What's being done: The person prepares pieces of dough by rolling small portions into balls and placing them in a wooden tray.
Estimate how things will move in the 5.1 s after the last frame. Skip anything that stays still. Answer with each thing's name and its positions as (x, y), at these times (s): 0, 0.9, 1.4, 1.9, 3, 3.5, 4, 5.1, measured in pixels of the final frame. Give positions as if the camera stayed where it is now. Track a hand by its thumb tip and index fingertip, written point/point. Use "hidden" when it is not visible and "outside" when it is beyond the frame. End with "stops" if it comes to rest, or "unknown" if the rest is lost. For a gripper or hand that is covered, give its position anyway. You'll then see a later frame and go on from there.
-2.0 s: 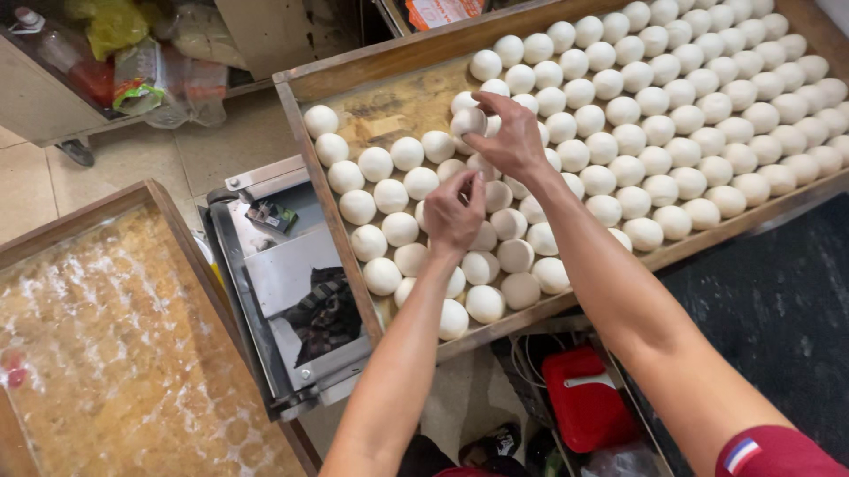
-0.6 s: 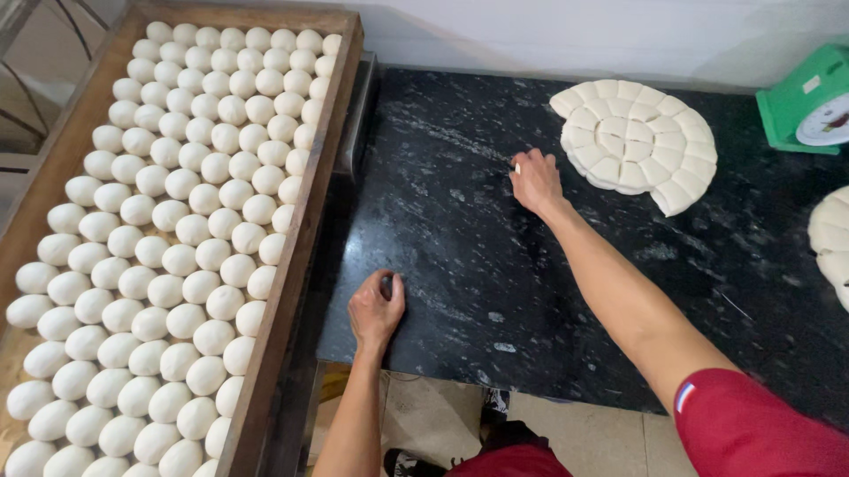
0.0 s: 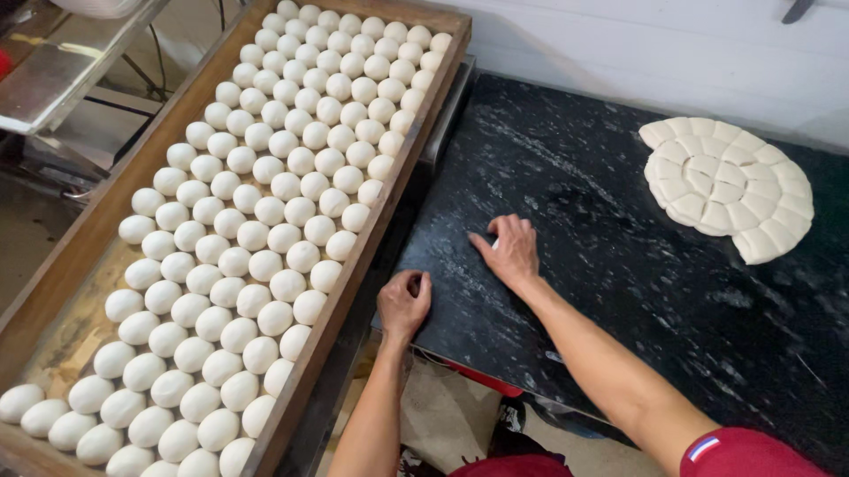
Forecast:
white dough ball: (497, 244) (519, 286) (525, 282) (545, 256) (117, 320) (66, 352) stops
white dough ball: (685, 209) (685, 209) (685, 209) (685, 209) (685, 209) (685, 209) (685, 209) (532, 253)
left hand: (425, 275)/(420, 276) (433, 290)/(425, 292) (437, 292)/(428, 294) (441, 292)/(433, 292) (197, 326)/(203, 325) (219, 325)/(220, 324) (433, 258)/(431, 253) (458, 269)/(452, 266)
right hand: (473, 245)/(491, 238) (503, 284)/(515, 276) (508, 276)/(519, 273) (528, 253)/(538, 251) (170, 306)/(136, 270) (235, 265)/(224, 232) (602, 228)/(606, 217) (525, 260)/(538, 236)

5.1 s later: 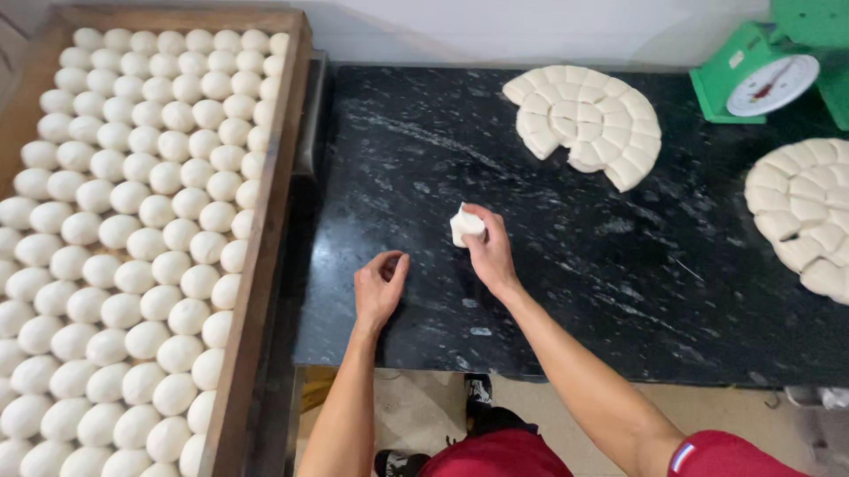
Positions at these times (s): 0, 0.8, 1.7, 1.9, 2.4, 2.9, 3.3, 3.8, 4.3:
white dough ball: (467, 227) (485, 249) (472, 269) (451, 240) (434, 238) (471, 234) (403, 232) outside outside
left hand: (405, 258)/(399, 256) (391, 288)/(381, 285) (394, 291)/(382, 287) (396, 295)/(385, 290) (381, 292)/(370, 290) (381, 292)/(374, 282) (185, 328)/(192, 317) (95, 378)/(107, 366) (163, 328)/(171, 317)
right hand: (467, 234)/(474, 207) (472, 247)/(484, 236) (462, 265)/(469, 256) (439, 239)/(453, 233) (424, 239)/(436, 233) (459, 232)/(469, 216) (416, 237)/(410, 209) (47, 333)/outside (188, 219)/(174, 179)

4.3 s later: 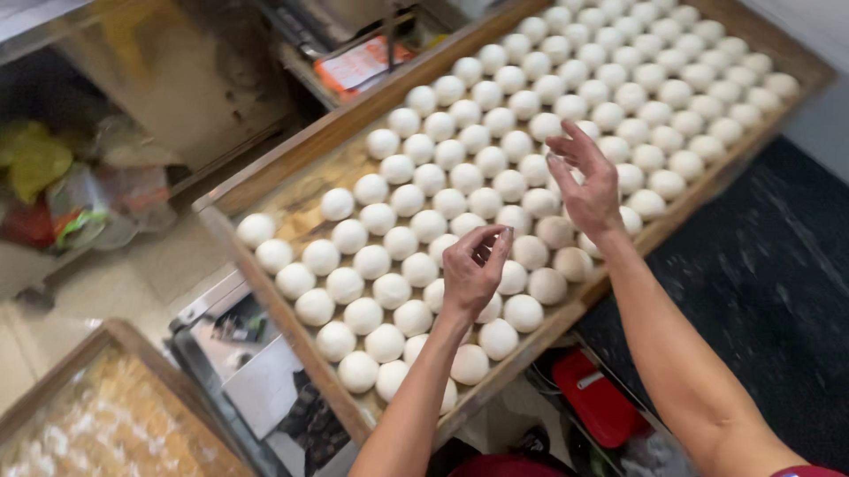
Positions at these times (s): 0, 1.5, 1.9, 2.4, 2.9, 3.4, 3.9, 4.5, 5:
white dough ball: hidden outside (752, 321) (764, 323) (767, 319) (778, 323) (786, 332) (692, 265) (369, 169)
left hand: (511, 236)/(510, 231) (663, 297)/(650, 290) (605, 287)/(596, 283) (616, 286)/(605, 283) (616, 290)/(605, 288) (617, 291)/(606, 287) (625, 294)/(613, 285) (514, 239)/(511, 231) (400, 225)/(402, 222)
right hand: (551, 162)/(565, 126) (833, 376)/outside (704, 301)/(724, 307) (716, 302)/(736, 311) (719, 302)/(734, 310) (731, 307)/(745, 316) (753, 315)/(767, 323) (676, 281)/(681, 249) (375, 180)/(365, 140)

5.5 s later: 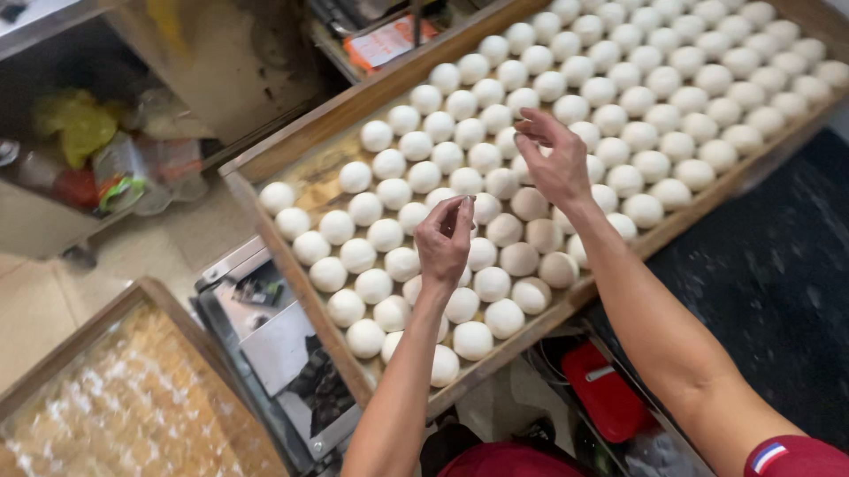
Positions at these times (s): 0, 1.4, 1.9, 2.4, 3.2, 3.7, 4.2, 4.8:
white dough ball: hidden (821, 331) (770, 322) (765, 327) (829, 361) outside (830, 367) (372, 175)
left hand: (471, 201)/(473, 197) (658, 286)/(644, 277) (646, 272)/(633, 271) (643, 277)/(629, 274) (633, 281)/(619, 278) (636, 272)/(622, 267) (636, 238)/(635, 229) (376, 208)/(385, 208)
right hand: (520, 140)/(523, 112) (781, 332)/(827, 325) (722, 302)/(739, 309) (713, 304)/(727, 314) (783, 338)/(799, 347) (802, 330)/(817, 341) (796, 366)/(813, 347) (388, 178)/(381, 139)

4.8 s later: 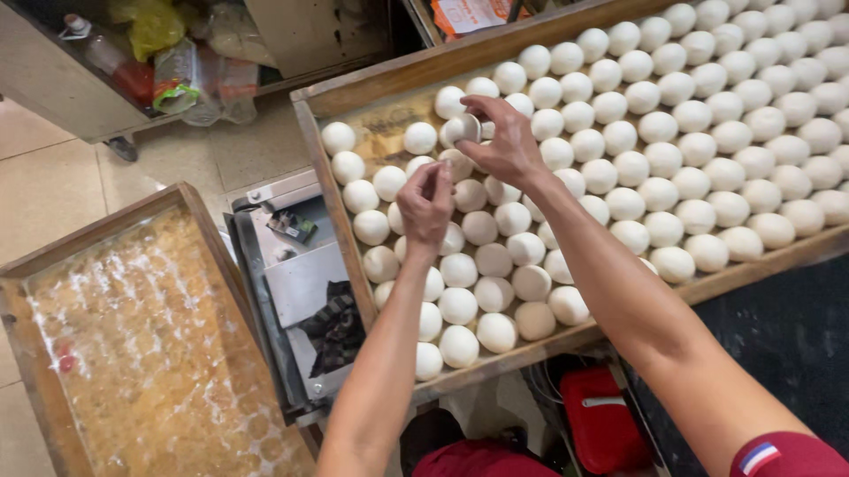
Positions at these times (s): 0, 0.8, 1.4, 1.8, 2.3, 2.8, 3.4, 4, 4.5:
white dough ball: (462, 130) (405, 85) stops
white dough ball: hidden hidden outside outside (835, 424) (811, 433) (816, 384) (799, 378) (831, 444)
left hand: (446, 166)/(452, 169) (625, 215)/(625, 210) (737, 341)/(725, 329) (722, 345)/(709, 328) (683, 324)/(677, 310) (679, 320)/(672, 309) (677, 319)/(665, 306) (682, 318)/(671, 306) (728, 327)/(715, 321)
right hand: (464, 141)/(469, 99) (773, 229)/(773, 219) outside outside (770, 373)/(785, 390) (750, 394)/(766, 403) (767, 351)/(783, 365) (752, 350)/(767, 364) (794, 415)/(818, 428)

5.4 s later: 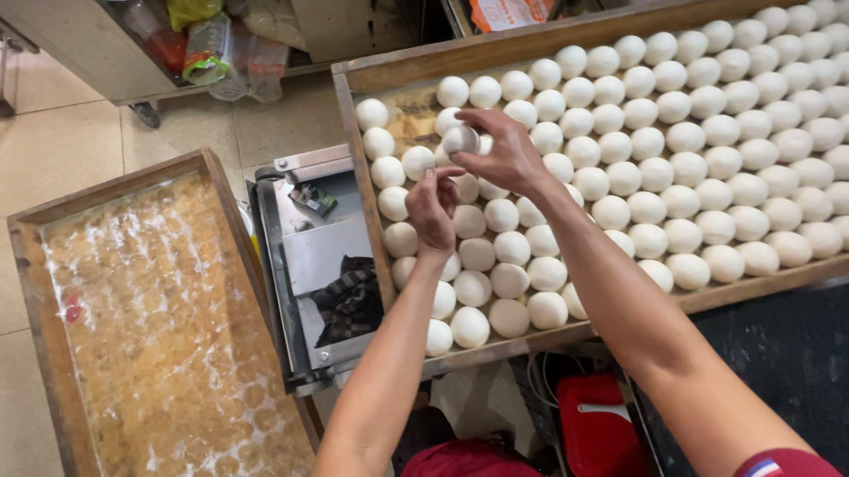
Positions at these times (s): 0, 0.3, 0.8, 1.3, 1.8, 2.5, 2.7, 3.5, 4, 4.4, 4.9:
white dough ball: (459, 140) (410, 137) stops
white dough ball: outside outside outside outside outside outside (828, 466) outside outside outside outside
left hand: (425, 171)/(459, 172) (404, 162)/(437, 160) (635, 203)/(655, 222) (731, 365)/(727, 343) (712, 368)/(713, 341) (678, 334)/(671, 324) (686, 335)/(680, 327) (670, 324)/(666, 316) (685, 328)/(678, 319) (668, 317)/(665, 314) (648, 229)/(658, 231)
right hand: (458, 157)/(461, 111) (423, 123)/(430, 72) (752, 261)/(760, 247) outside outside (790, 393)/(810, 405) (724, 421)/(734, 422) (769, 382)/(784, 397) (769, 384)/(781, 398) (777, 387)/(788, 401) (785, 430)/(815, 421)

